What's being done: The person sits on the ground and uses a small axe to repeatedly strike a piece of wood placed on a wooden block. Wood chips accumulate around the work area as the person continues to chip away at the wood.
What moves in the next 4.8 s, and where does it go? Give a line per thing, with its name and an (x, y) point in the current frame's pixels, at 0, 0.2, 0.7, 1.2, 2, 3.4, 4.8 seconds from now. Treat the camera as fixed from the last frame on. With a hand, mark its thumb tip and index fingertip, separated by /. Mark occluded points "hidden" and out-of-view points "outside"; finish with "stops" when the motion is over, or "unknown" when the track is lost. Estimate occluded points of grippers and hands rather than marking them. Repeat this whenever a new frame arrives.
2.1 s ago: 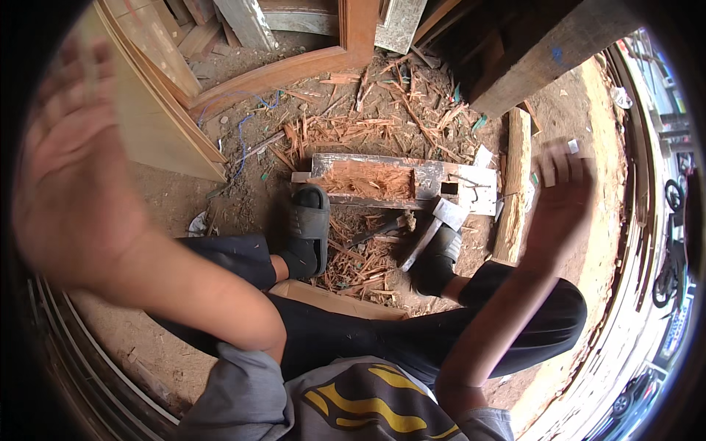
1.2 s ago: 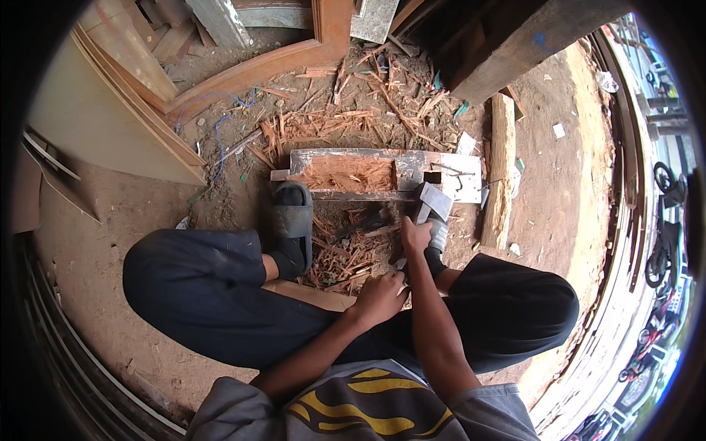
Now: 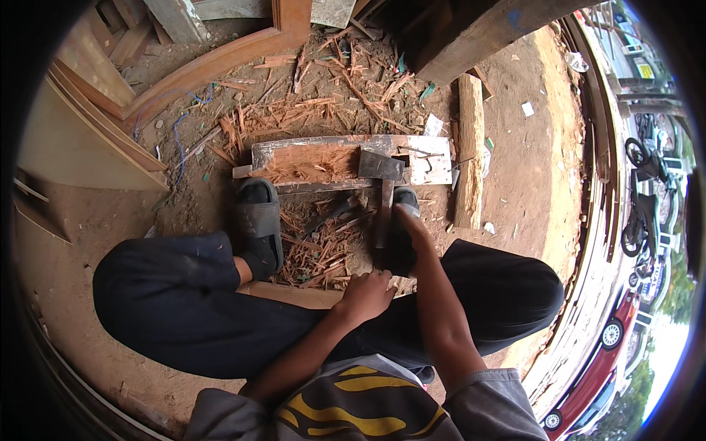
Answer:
small axe with wooden handle: (386, 193) (383, 193) (385, 192) (397, 181) (403, 175) (413, 179) (465, 171)
left hand: (393, 289)/(386, 276) (393, 292)/(386, 280) (388, 294)/(383, 282) (393, 289)/(386, 279) (394, 303)/(384, 294) stops
right hand: (402, 207)/(413, 216) (396, 218)/(407, 223) (370, 204)/(391, 205) (387, 171)/(390, 183) (389, 182)/(391, 188) (400, 183)/(403, 189) (456, 167)/(457, 175)

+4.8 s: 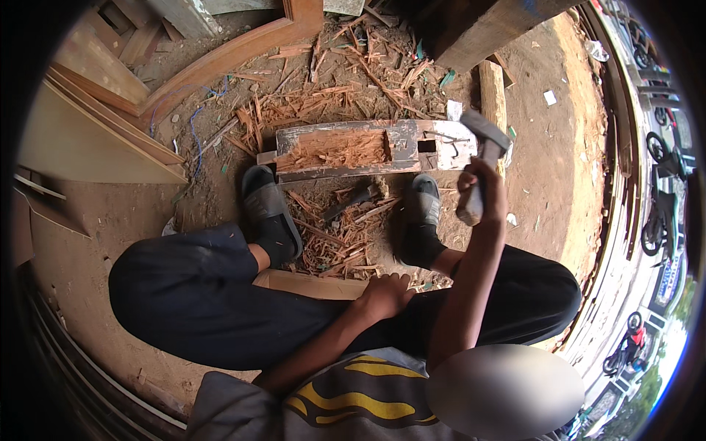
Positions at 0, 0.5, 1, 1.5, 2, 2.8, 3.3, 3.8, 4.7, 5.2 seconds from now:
small axe with wooden handle: (483, 160) (323, 190) (470, 164) (468, 152) (353, 170) (345, 175) (373, 176) (528, 149) (399, 157) (501, 149)
right hand: (474, 157)/(475, 164) (316, 209)/(318, 210) (442, 161)/(453, 163) (452, 156)/(454, 160) (342, 187)/(345, 189) (338, 191)/(338, 194) (359, 189)/(364, 190) (507, 138)/(504, 143) (377, 172)/(382, 173) (475, 147)/(473, 152)

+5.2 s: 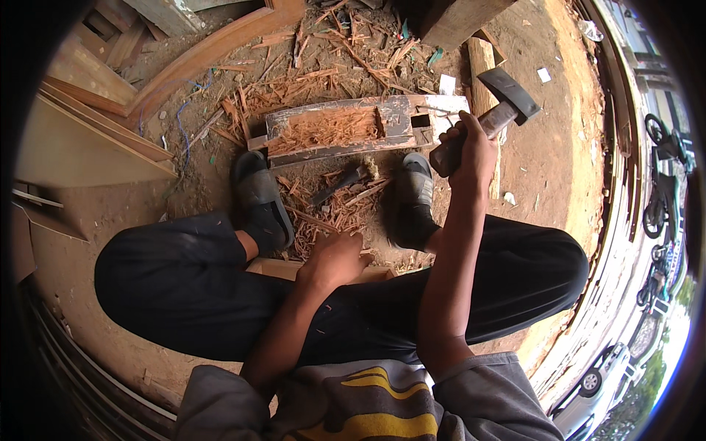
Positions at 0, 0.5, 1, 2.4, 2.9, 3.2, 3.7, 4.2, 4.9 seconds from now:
small axe with wooden handle: (491, 119) (406, 144) (357, 160) (345, 157) (516, 126) (345, 158) (348, 152) (363, 146) (418, 124)
chisel with frayed wooden handle: (344, 181) (344, 181) (344, 181) (344, 181) (344, 181) (344, 181) (344, 181) (332, 171) (313, 157)
left hand: (370, 254)/(352, 246) (385, 265)/(377, 258) (379, 266)/(369, 262) (380, 268)/(376, 259) (388, 269)/(376, 261) (372, 267)/(366, 266) (333, 229)/(329, 226) (372, 179)/(363, 158) (321, 147)/(314, 147)
right hand: (463, 118)/(462, 123) (390, 153)/(391, 158) (340, 171)/(343, 171) (331, 173)/(337, 170) (479, 114)/(481, 124) (329, 174)/(334, 176) (338, 158)/(335, 164) (358, 124)/(358, 133) (413, 115)/(409, 120)

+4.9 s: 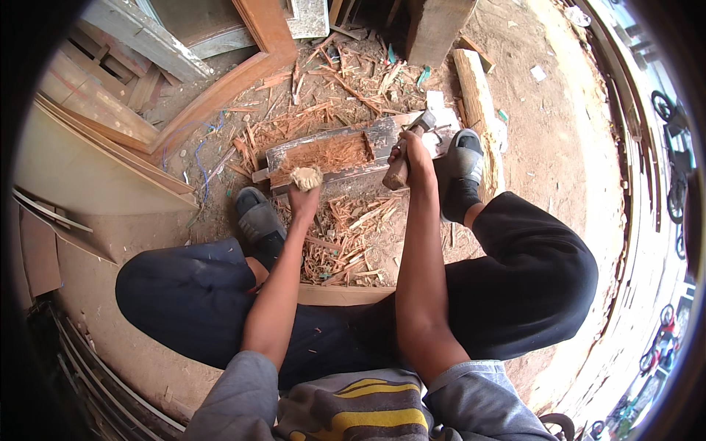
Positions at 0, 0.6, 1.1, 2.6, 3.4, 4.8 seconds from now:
small axe with wooden handle: (409, 143) (393, 166) (394, 167) (417, 68) (440, 18) (401, 16)
chisel with frayed wooden handle: (306, 182) (354, 99) (358, 96) (357, 96) (363, 96) (342, 101)
left hand: (323, 175)/(317, 176) (360, 85)/(353, 91) (364, 85)/(361, 86) (365, 80)/(365, 98) (369, 85)/(366, 91) (351, 90)/(350, 100)
right hand: (402, 135)/(401, 140) (381, 170)/(378, 175) (384, 165)/(380, 174) (400, 55)/(405, 69) outside outside

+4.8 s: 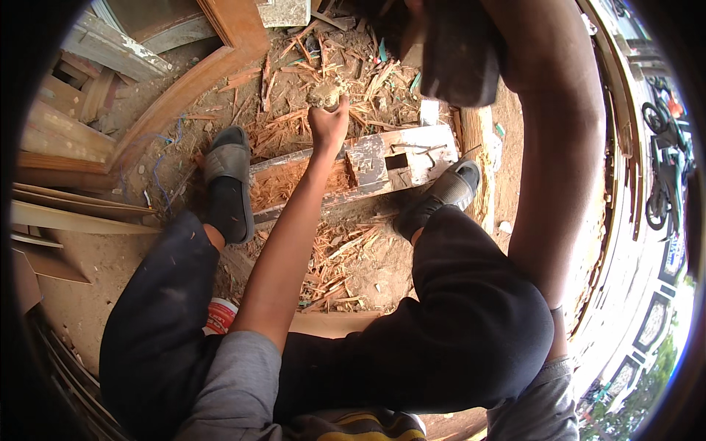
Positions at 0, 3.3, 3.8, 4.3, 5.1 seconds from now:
small axe with wooden handle: (458, 44) (435, 145) (388, 113) (473, 66) (425, 153)
chisel with frayed wooden handle: (330, 119) (346, 125) (346, 125) (359, 117) (349, 117)
right hand: outside (421, 141)/(432, 158) (374, 118)/(384, 127) outside (415, 161)/(424, 176)

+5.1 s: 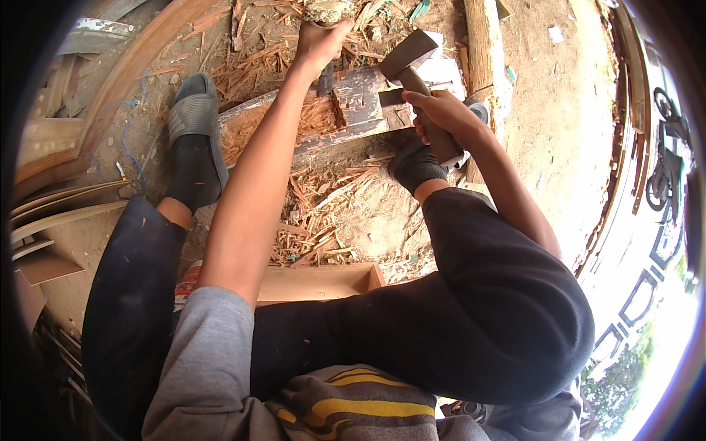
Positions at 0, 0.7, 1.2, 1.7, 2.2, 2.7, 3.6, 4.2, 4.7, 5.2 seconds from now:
small axe with wooden handle: (418, 88) (422, 91) (420, 91) (421, 90) (425, 74) outside (350, 15) (324, 20) outside outside
chisel with frayed wooden handle: (324, 50) (331, 51) (322, 54) (312, 56) (311, 59) (322, 55) (312, 59) (313, 66) (333, 59) (321, 61)
left hand: (351, 24)/(337, 40) (356, 19)/(340, 33) (342, 18)/(330, 25) (321, 13)/(306, 29) (329, 21)/(319, 40) (343, 26)/(332, 43) (333, 38)/(330, 43) (336, 29)/(335, 34) (338, 37)/(332, 48) (337, 37)/(329, 49)
right hand: (406, 97)/(417, 115) (408, 97)/(418, 114) (408, 99)/(417, 113) (407, 101)/(414, 115) (413, 75)/(422, 96) unknown

